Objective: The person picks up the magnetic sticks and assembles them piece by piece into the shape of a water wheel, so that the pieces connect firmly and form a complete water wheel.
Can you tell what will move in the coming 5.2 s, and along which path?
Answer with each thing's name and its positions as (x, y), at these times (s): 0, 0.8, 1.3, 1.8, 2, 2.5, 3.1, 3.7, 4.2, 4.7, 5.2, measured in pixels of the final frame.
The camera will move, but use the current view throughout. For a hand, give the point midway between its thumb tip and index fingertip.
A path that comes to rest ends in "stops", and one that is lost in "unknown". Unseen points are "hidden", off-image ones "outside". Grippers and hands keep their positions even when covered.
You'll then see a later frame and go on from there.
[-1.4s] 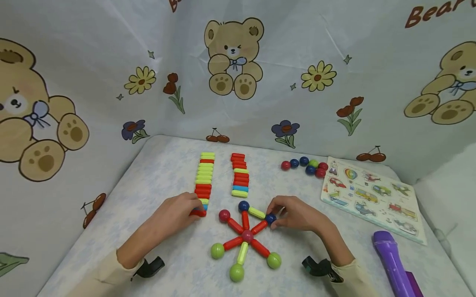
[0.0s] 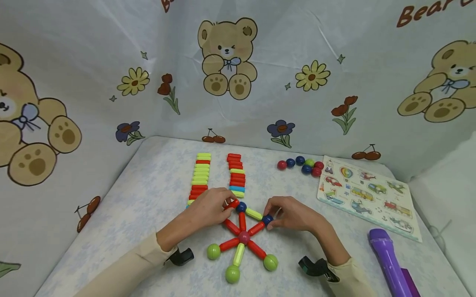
red magnetic stick: (233, 205) (234, 213) (242, 209) (244, 208) (248, 209) (249, 209) (250, 209) (250, 210) (251, 210) (259, 213) (261, 215)
blue magnetic stick: (194, 209) (194, 209) (194, 209) (195, 209) (195, 209) (196, 214) (222, 207) (226, 213) (229, 214) (236, 211) (237, 210)
left hand: (237, 206) (237, 216) (244, 212) (210, 208) (202, 213) (205, 218) (230, 209) (232, 217) (233, 217) (241, 212) (235, 207)
right hand: (269, 223) (271, 226) (260, 210) (262, 210) (265, 212) (267, 213) (268, 213) (268, 213) (268, 215) (268, 215) (256, 211)

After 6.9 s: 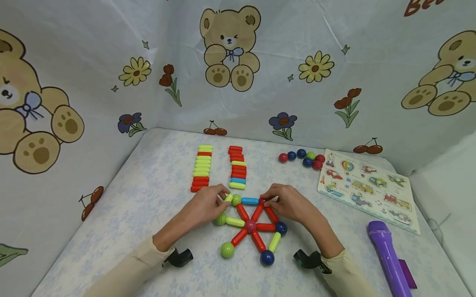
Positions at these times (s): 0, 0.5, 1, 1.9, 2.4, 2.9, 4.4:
red magnetic stick: (271, 214) (272, 216) (271, 221) (274, 229) (273, 239) (272, 242) (268, 246)
blue magnetic stick: (250, 201) (250, 201) (253, 202) (263, 209) (269, 213) (270, 215) (270, 218)
yellow-green magnetic stick: (227, 198) (228, 206) (232, 203) (237, 200) (248, 200) stops
red magnetic stick: (198, 189) (198, 189) (198, 189) (200, 189) (201, 189) (206, 193) (232, 204)
left hand: (232, 202) (232, 209) (236, 207) (232, 197) (206, 193) (213, 195) (234, 209)
right hand: (266, 203) (267, 204) (270, 208) (256, 204) (264, 203) (266, 203) (267, 206)

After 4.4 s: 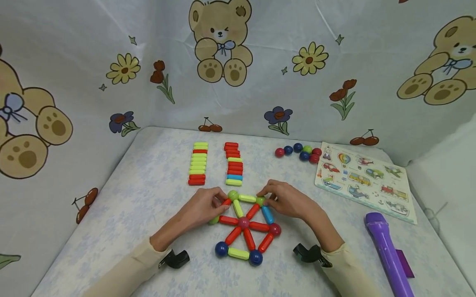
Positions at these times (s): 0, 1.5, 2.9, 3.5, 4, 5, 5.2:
red magnetic stick: (266, 243) (248, 253) (244, 249) stops
blue magnetic stick: (267, 214) (269, 234) stops
yellow-green magnetic stick: (247, 198) (263, 208) stops
red magnetic stick: (226, 203) (241, 197) (245, 195) stops
red magnetic stick: (196, 182) (196, 181) (223, 200) (223, 200) (224, 200) hidden hidden
left hand: (231, 206) (203, 186) (227, 204) (227, 204) (228, 203) (233, 218) (234, 219)

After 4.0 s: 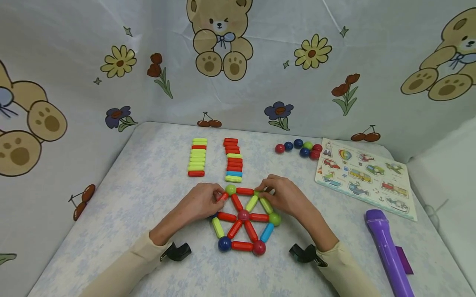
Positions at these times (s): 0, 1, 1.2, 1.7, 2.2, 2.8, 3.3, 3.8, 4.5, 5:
red magnetic stick: (196, 174) (196, 174) (196, 174) (196, 174) (196, 174) (197, 175) (237, 194) (245, 208) stops
red magnetic ball: (280, 148) (280, 148) (280, 148) (280, 148) (280, 148) (280, 148) (280, 148) (280, 148) (279, 150) (262, 160)
left hand: (227, 200) (232, 216) (233, 216) (233, 218) (211, 183) (200, 179) (240, 198) (249, 210) stops
right hand: (261, 195) (260, 195) (260, 195) (261, 196) (261, 195) (261, 194) (261, 194) (264, 187) (282, 149) (264, 162)

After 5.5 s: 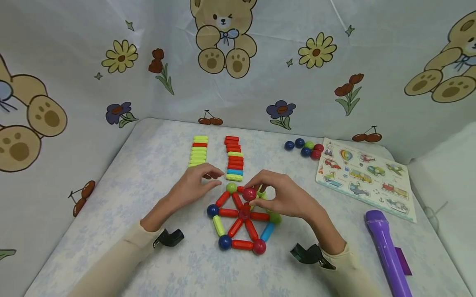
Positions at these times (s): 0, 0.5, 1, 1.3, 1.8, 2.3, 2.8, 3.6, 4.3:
yellow-green magnetic stick: (197, 167) (196, 166) (196, 174) (209, 178) (226, 197) (230, 198) stops
yellow-green magnetic stick: (197, 162) (197, 162) (197, 162) (197, 162) (197, 162) (197, 162) (198, 162) (199, 176) (213, 203)
left hand: (224, 181) (198, 170) (198, 176) (211, 182) (229, 201) (231, 196) (201, 168) (203, 179) (215, 205)
right hand: (252, 198) (247, 205) (248, 204) (248, 205) (249, 205) (250, 204) (249, 204) (248, 204) (278, 167)

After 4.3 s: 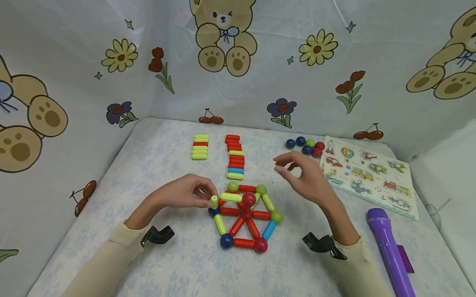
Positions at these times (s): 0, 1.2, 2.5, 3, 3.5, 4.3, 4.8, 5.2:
red magnetic ball: (317, 153) (317, 154) (214, 196) stops
yellow-green magnetic stick: (199, 157) (199, 157) (199, 157) (199, 157) (199, 157) (198, 161) (228, 208) (238, 210)
left hand: (216, 204) (218, 206) (216, 206) (212, 198) (197, 161) (199, 165) (230, 214) (239, 217)
right hand: (279, 166) (321, 153) (215, 200) (230, 198) (248, 203) stops

